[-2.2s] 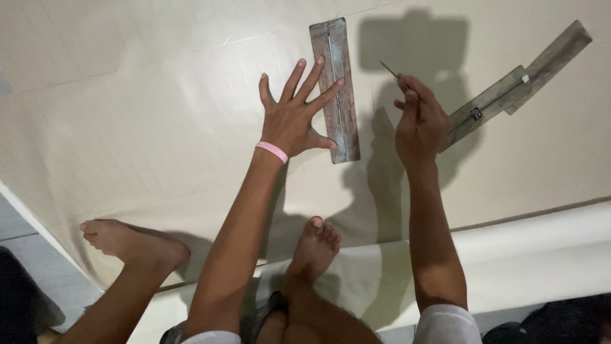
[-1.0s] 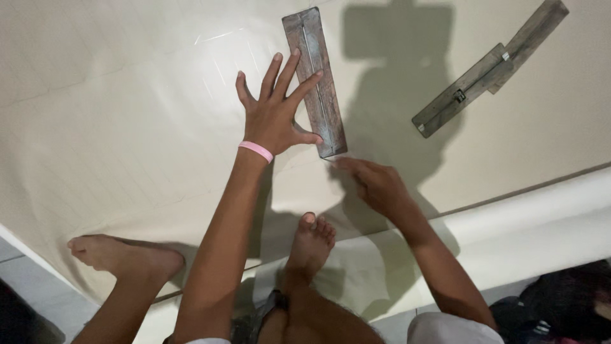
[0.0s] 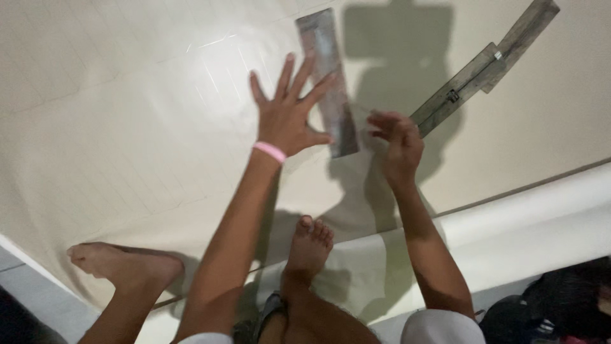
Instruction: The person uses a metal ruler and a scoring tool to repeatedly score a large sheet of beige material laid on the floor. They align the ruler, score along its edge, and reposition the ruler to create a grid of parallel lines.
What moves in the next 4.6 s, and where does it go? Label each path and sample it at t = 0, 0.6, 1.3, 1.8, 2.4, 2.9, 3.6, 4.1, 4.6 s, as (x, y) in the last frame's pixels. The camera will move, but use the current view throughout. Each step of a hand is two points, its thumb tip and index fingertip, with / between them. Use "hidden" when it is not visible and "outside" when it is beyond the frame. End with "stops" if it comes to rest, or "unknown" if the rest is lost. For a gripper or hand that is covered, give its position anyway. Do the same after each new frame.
rusty flat metal ruler: (327, 82) (339, 77) (337, 79) (337, 79) (338, 77) (339, 77) (340, 76) (338, 77) (219, 75)
thin pointed metal scoring tool: (367, 112) (387, 113) (385, 113) (386, 113) (383, 88) (382, 107) (382, 132) hidden hidden
pair of overlapping gray metal strips: (484, 71) (484, 71) (484, 71) (484, 71) (484, 71) (484, 71) (484, 71) (484, 71) (547, 118)
left hand: (335, 147)/(333, 74) (342, 146)/(344, 70) (339, 147)/(344, 71) (340, 148)/(344, 71) (339, 146)/(343, 70) (339, 146)/(342, 72) (341, 145)/(338, 64) (338, 145)/(339, 62) (239, 92)/(202, 89)
right hand: (401, 122)/(385, 116) (418, 124)/(401, 117) (417, 122)/(401, 115) (416, 123)/(399, 115) (411, 105)/(397, 97) (362, 75)/(361, 60) (401, 142)/(393, 139) (367, 169)/(360, 162) (512, 132)/(539, 115)

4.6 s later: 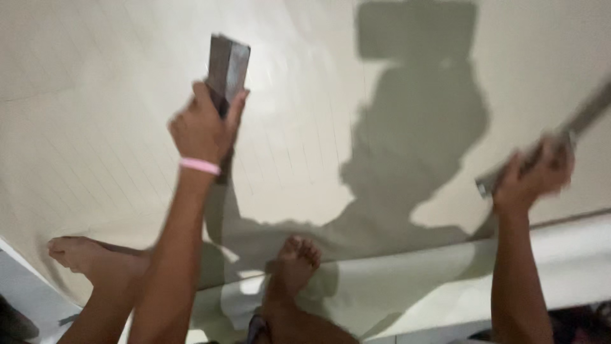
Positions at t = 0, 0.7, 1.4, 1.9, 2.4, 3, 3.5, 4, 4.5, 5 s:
rusty flat metal ruler: (226, 81) (355, 97) (355, 97) (355, 97) (305, 57) (300, 32) (302, 24) (303, 28) (294, 20) (293, 20)
thin pointed metal scoring tool: hidden hidden hidden hidden hidden hidden hidden hidden outside (346, 55)
pair of overlapping gray metal strips: (554, 148) (509, 187) (503, 178) (488, 157) stops
left hand: (246, 97)/(209, 91) (327, 152)/(320, 128) (291, 116)/(287, 108) (278, 140)/(271, 131) (301, 111)/(287, 58) (304, 118)/(296, 51) (305, 116)/(296, 48) (304, 124)/(294, 46) (299, 121)/(314, 35) (304, 121)/(316, 30)
right hand: (517, 157)/(546, 143) (480, 185)/(505, 178) (476, 171)/(509, 175) (322, 125)/(353, 89) (318, 135)/(331, 87) (313, 130)/(330, 85) (313, 129)/(331, 85) (316, 131)/(334, 87) outside (346, 120)/(333, 100)

